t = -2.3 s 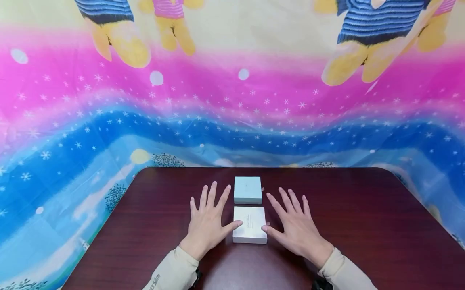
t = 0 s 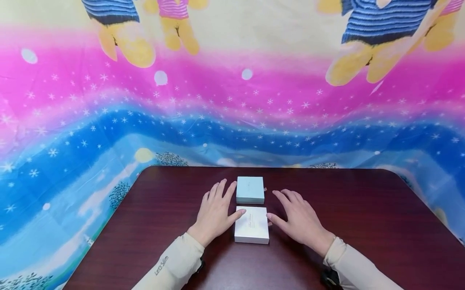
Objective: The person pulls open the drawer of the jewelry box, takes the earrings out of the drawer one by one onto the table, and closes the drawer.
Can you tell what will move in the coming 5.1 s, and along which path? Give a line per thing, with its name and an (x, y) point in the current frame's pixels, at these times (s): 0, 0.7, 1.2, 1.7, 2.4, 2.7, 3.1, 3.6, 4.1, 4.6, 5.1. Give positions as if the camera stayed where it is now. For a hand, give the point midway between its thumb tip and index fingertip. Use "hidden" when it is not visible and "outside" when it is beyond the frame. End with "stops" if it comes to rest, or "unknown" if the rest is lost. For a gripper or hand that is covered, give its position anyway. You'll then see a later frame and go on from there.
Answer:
left hand: (242, 197) (241, 192) (240, 190) (243, 187) (246, 184) (247, 183) (248, 183) stops
right hand: (273, 204) (275, 201) (275, 202) (275, 200) (273, 198) (273, 197) (273, 196) (271, 195) stops

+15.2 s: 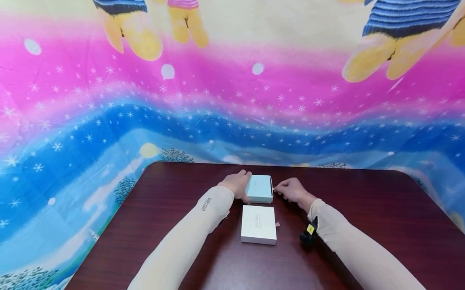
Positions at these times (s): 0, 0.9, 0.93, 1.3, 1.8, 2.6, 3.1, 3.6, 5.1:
light blue jewelry box's sliding drawer: (271, 188) (272, 188) (272, 188) (273, 188) (274, 188) (277, 188) (279, 189) (279, 188) (282, 189)
right hand: (278, 191) (281, 191) (281, 191) (282, 191) (285, 191) (289, 191) (292, 191) (294, 191) (300, 193)

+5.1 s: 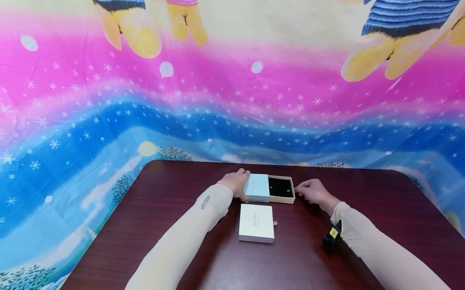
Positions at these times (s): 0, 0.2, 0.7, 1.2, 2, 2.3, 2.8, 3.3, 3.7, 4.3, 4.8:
right hand: (298, 192) (298, 192) (300, 191) (301, 190) (301, 191) (301, 190) (304, 190) (305, 186) (305, 183) (303, 181) (301, 181)

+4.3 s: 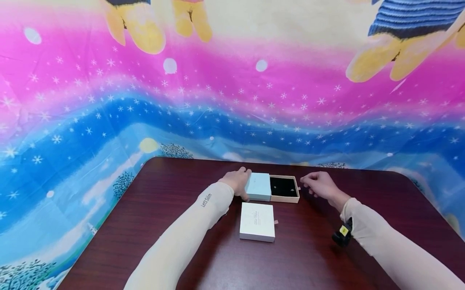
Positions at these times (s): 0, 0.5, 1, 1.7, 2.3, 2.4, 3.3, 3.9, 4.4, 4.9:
right hand: (304, 181) (302, 181) (299, 183) (295, 184) (290, 184) (290, 184) (281, 186) (279, 188) stops

